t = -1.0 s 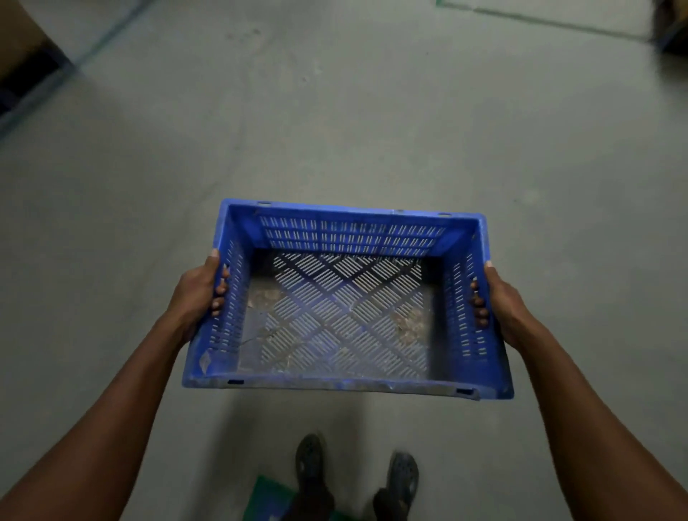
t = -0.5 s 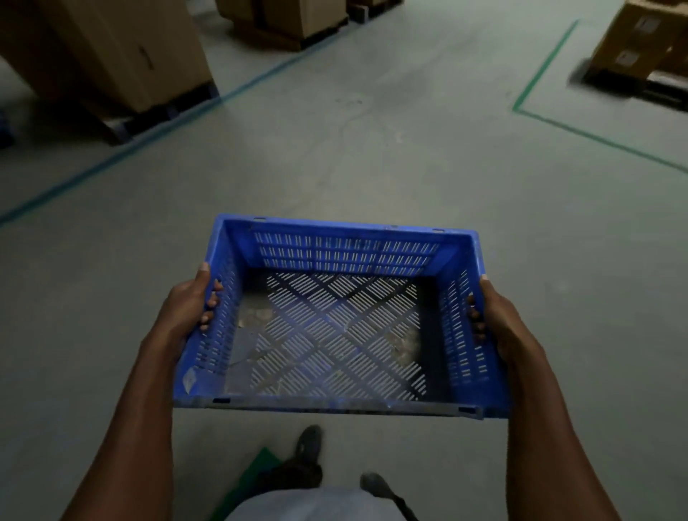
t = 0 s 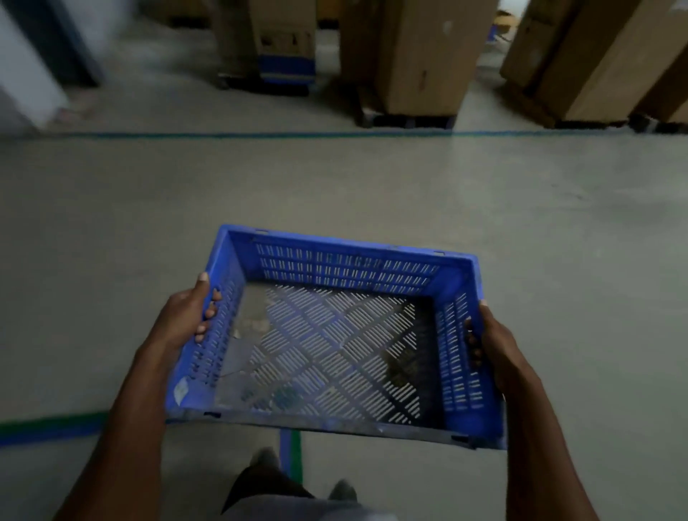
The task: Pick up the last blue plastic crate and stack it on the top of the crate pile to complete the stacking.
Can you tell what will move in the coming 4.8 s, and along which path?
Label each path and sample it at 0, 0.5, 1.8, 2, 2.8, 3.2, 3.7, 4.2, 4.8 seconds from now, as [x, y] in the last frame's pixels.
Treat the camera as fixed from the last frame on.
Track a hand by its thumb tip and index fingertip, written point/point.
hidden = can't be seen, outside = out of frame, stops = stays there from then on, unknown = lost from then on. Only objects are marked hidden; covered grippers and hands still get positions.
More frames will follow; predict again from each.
blue slotted plastic crate: [340, 338] outside hidden hidden hidden hidden hidden hidden hidden
left hand: [206, 274]/[221, 298] outside unknown
right hand: [481, 298]/[465, 327] [116, 341]/[131, 375] unknown

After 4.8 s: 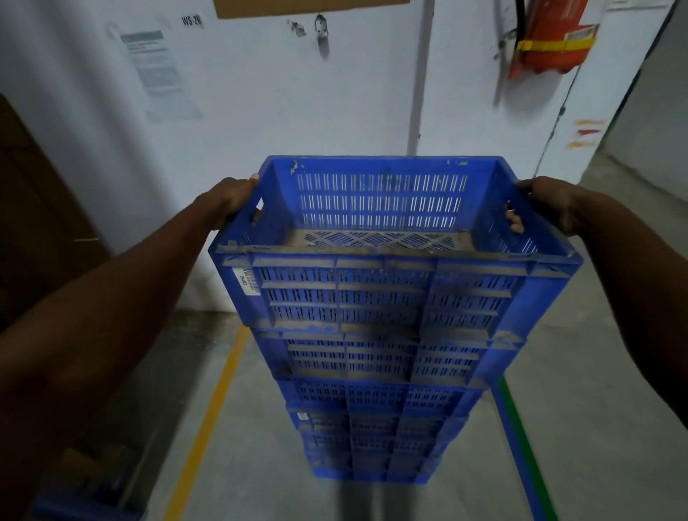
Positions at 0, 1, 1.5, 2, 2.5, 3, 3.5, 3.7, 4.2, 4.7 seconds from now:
left hand: [255, 173]/[259, 206] [266, 213]/[260, 200] [261, 217]/[252, 200] [258, 212]/[252, 199] [271, 220]/[263, 180] [260, 219]/[269, 186] [265, 218]/[264, 186] [265, 218]/[262, 187] [269, 211]/[269, 196] [265, 167]/[250, 130]
right hand: [513, 188]/[505, 208] [523, 224]/[531, 197] [522, 223]/[528, 196] [519, 221]/[532, 184] [517, 233]/[519, 180] [509, 236]/[511, 182] [515, 235]/[520, 181] [518, 231]/[518, 183] [512, 227]/[516, 184] [495, 182]/[528, 151]

